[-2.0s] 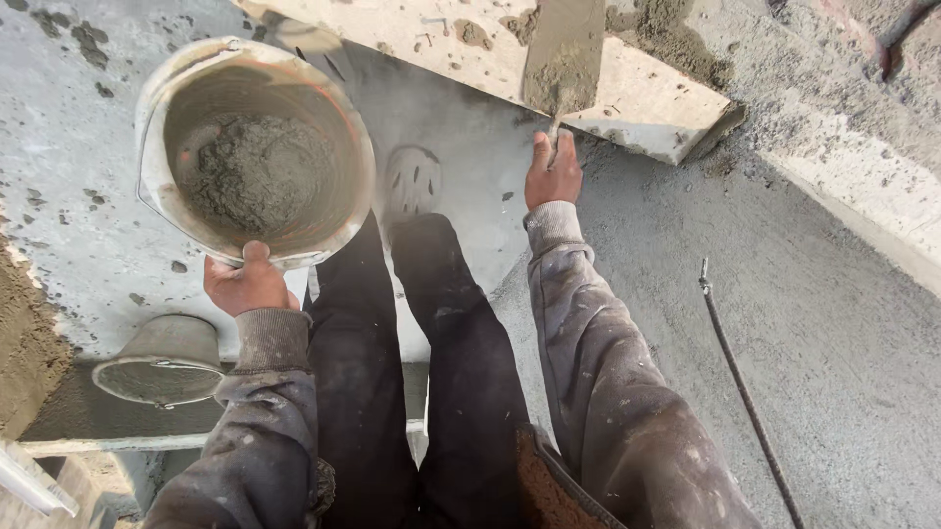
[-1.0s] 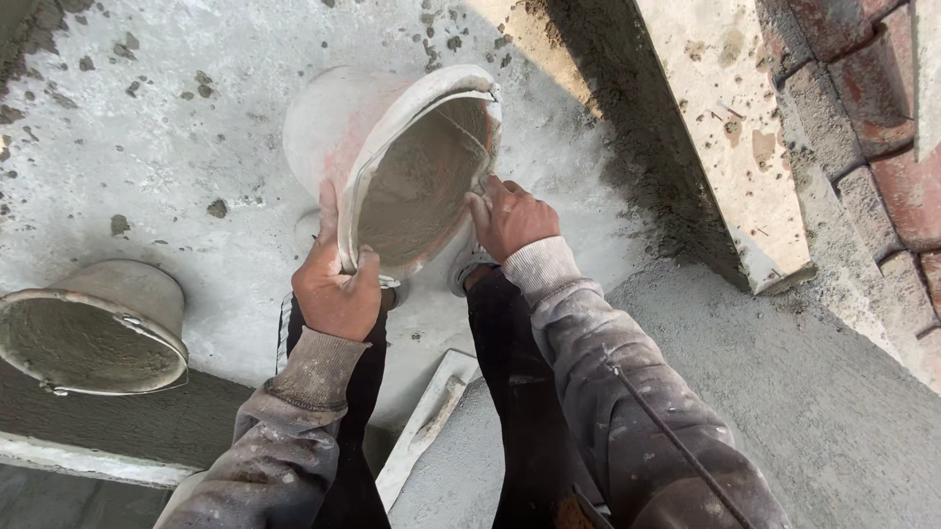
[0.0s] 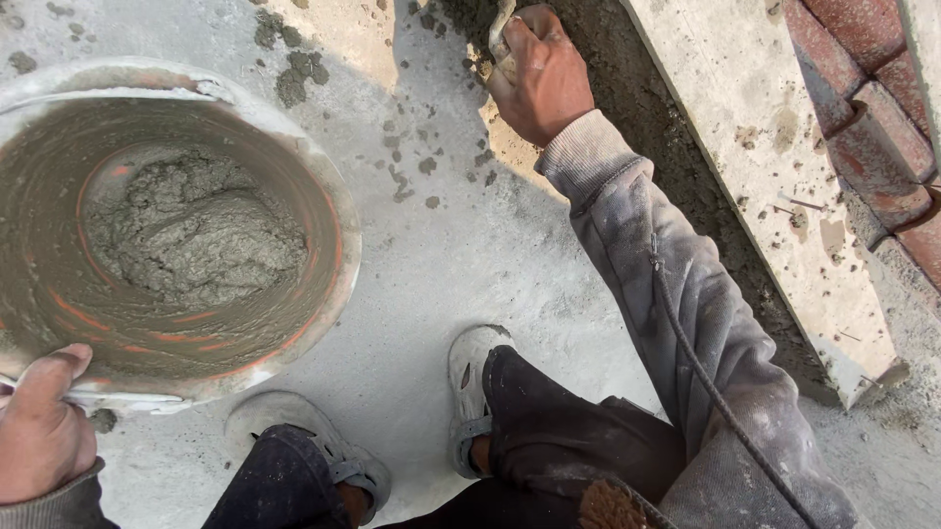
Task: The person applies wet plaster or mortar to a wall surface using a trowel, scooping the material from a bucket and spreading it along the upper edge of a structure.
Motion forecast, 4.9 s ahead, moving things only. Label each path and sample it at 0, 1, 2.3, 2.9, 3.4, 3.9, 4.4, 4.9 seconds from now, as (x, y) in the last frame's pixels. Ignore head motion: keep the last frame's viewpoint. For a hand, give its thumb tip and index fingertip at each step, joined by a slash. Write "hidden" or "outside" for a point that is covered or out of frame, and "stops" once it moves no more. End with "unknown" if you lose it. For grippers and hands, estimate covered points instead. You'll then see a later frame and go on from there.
mortar bucket with orange streaks: (174, 235) (229, 282) (285, 329) (223, 296) (218, 281) (176, 295) (149, 293) (167, 304)
steel trowel with wooden handle: (503, 26) (322, 291) (341, 302) (459, 180) (574, 113) (492, 59) (498, 36) (505, 89)
left hand: (79, 357)/(85, 328) (217, 361)/(190, 301) (283, 371)/(282, 327) (133, 373)/(111, 307) (116, 367)/(84, 312) (62, 371)/(38, 304) (29, 374)/(15, 309) (48, 377)/(25, 310)
right hand: (507, 67)/(514, 22) (382, 321)/(382, 287) (400, 317)/(400, 287) (493, 246)/(514, 231) (562, 147)/(574, 163) (481, 96)/(500, 87) (485, 44)/(501, 59) (511, 145)/(531, 140)

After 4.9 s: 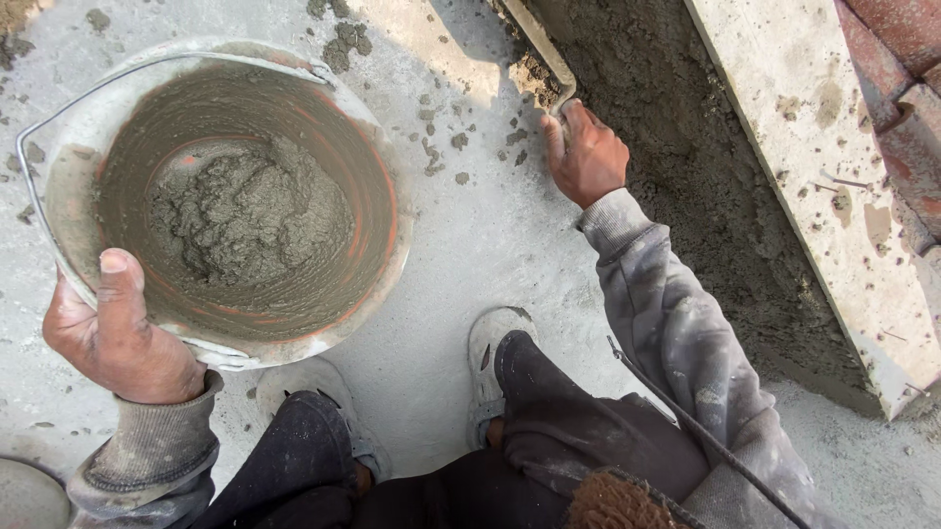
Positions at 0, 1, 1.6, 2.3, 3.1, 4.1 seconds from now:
mortar bucket with orange streaks: (225, 203) (307, 206) (300, 226) (303, 201) (286, 195) (270, 200)
steel trowel with wooden handle: (544, 56) (336, 218) (371, 233) (364, 242) outside outside
left hand: (124, 244)/(107, 191) (277, 243)/(271, 196) (300, 268)/(306, 241) (266, 255)/(269, 211) (201, 245)/(180, 192) (177, 242)/(170, 202)
right hand: (547, 111)/(566, 109) (364, 265)/(373, 233) (402, 275)/(417, 259) (436, 270)/(431, 251) (564, 39)/(565, 54) (530, 12)/(538, 39)

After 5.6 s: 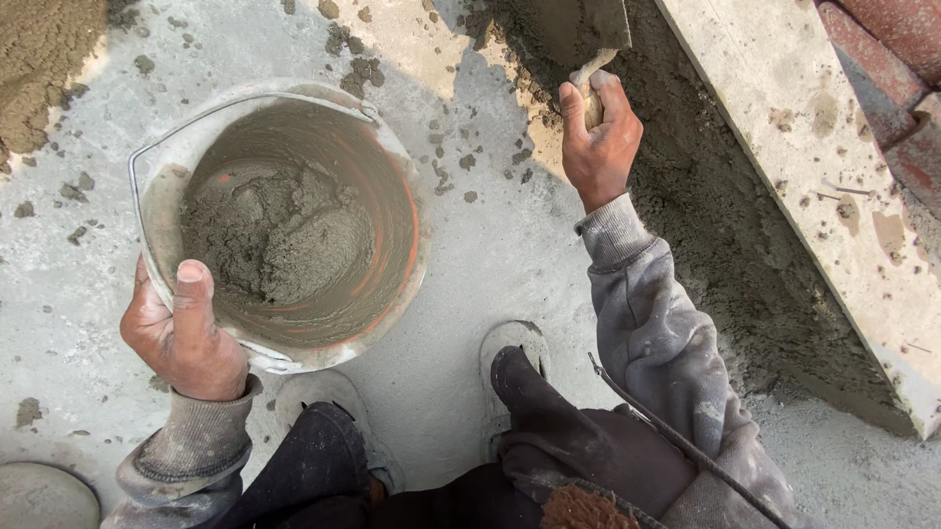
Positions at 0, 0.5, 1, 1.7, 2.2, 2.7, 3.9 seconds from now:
mortar bucket with orange streaks: (282, 223) (306, 231) (316, 249) (311, 253) (249, 224) (247, 230) (269, 232)
steel trowel with wooden handle: (600, 37) (418, 200) (388, 203) (385, 287) (420, 120) (512, 14) outside
left hand: (194, 265)/(194, 233) (225, 253)/(208, 206) (313, 297)/(323, 279) (290, 291)/(305, 266) (139, 274)/(145, 232) (129, 281)/(140, 248) (181, 278)/(214, 277)
right hand: (564, 84)/(580, 84) (474, 262)/(487, 246) (404, 300)/(416, 273) (454, 302)/(441, 289) (467, 191)/(479, 177) (502, 73)/(517, 94) outside

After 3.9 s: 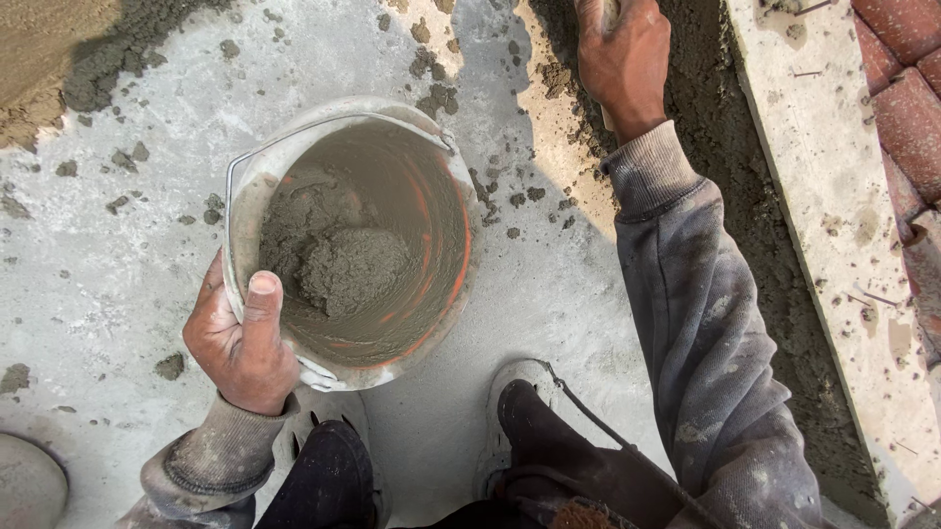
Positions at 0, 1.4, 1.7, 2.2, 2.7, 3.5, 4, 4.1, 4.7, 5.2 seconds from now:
mortar bucket with orange streaks: (350, 242) (426, 302) (428, 287) (375, 233) (376, 229) (374, 228) (385, 226) (391, 228) (417, 244) (495, 283)
steel trowel with wooden handle: (607, 15) (470, 251) (422, 304) (627, 237) (697, 225) (663, 212) (665, 177) (682, 180) (740, 204) (511, 230)
left hand: (265, 278)/(283, 277) (405, 312)/(400, 304) (403, 317)/(398, 267) (268, 279)/(283, 270) (274, 286)/(285, 301) (270, 285)/(286, 285) (284, 285)/(297, 273) (295, 283)/(298, 260) (352, 287)/(327, 229) (454, 317)/(443, 280)
right hand: outside/(594, 4) (540, 274)/(520, 250) (477, 341)/(472, 319) (633, 285)/(640, 285) (685, 233)/(685, 238) (653, 265)/(673, 265) (640, 203)/(655, 203) (652, 202)/(666, 208) (728, 202)/(726, 205) (528, 306)/(543, 283)

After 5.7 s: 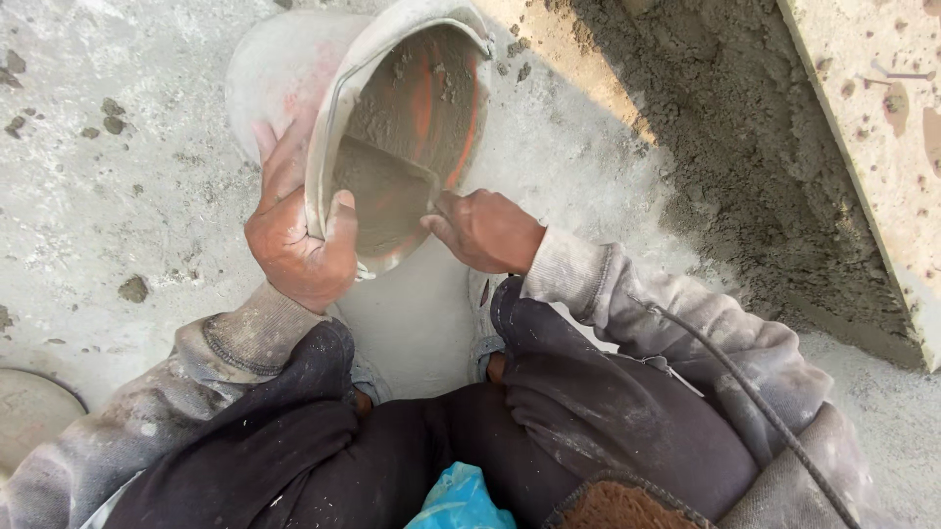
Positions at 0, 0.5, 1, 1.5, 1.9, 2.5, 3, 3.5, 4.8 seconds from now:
mortar bucket with orange streaks: (365, 129) (364, 137) (360, 136) (380, 102) (341, 60) (333, 64) (321, 62) (310, 59) (359, 105)
steel trowel with wooden handle: (400, 179) (375, 132) (466, 96) (405, 152) (627, 63) (743, 30) (774, 23) outside (398, 103)
left hand: (342, 198)/(348, 150) (326, 178)/(312, 115) (340, 132)/(339, 136) (324, 148)/(313, 92) (235, 106)/(216, 61) (221, 122)/(191, 65) (213, 120)/(189, 58) (196, 115)/(175, 53) (351, 144)/(324, 78)
right hand: (432, 207)/(448, 193) (446, 207)/(443, 167) (569, 119)/(524, 90) (476, 203)/(476, 194) (634, 147)/(645, 149) (711, 64)/(713, 75) (735, 102)/(739, 131) (632, 50)/(655, 40) (426, 169)/(449, 141)

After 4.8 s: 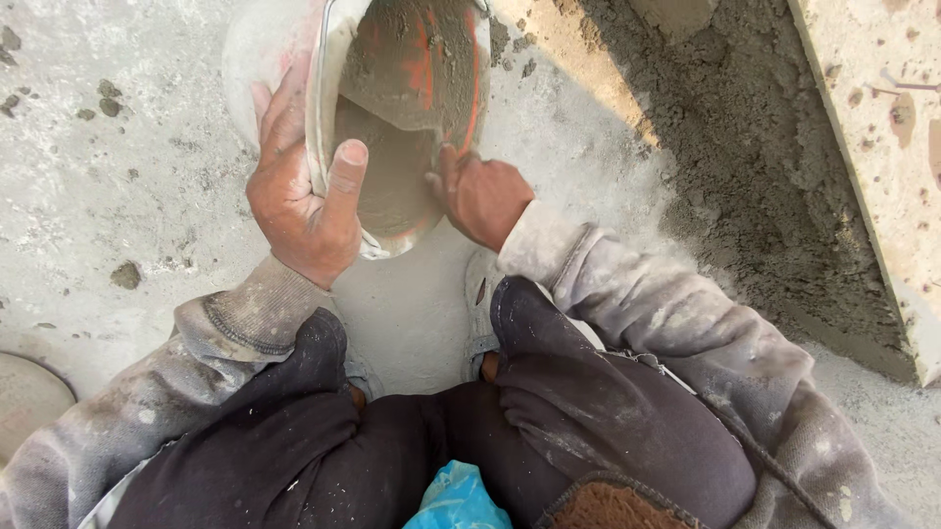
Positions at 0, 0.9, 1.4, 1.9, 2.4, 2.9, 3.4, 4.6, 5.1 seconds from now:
mortar bucket with orange streaks: (365, 110) (391, 125) (385, 76) (341, 80) (340, 77) (336, 84) (339, 93) (305, 94) (310, 95)
steel trowel with wooden handle: (404, 110) (432, 124) (524, 154) (734, 87) (790, 90) (797, 127) (650, 121) (666, 51) (767, 70)
left hand: (355, 148)/(332, 83) (394, 129)/(392, 105) (316, 111)/(293, 44) (224, 120)/(247, 110) (217, 123)/(245, 117) (220, 128)/(248, 124) (216, 137)/(246, 138) (177, 132)/(210, 128) (192, 132)/(216, 115)
right hand: (429, 176)/(454, 150) (488, 177)/(457, 148) (565, 215)/(572, 199) (706, 140)/(716, 141) (743, 157)/(740, 166) (740, 189)/(758, 201) (656, 179)/(667, 183) (647, 111)/(666, 106) (715, 131)/(739, 129)

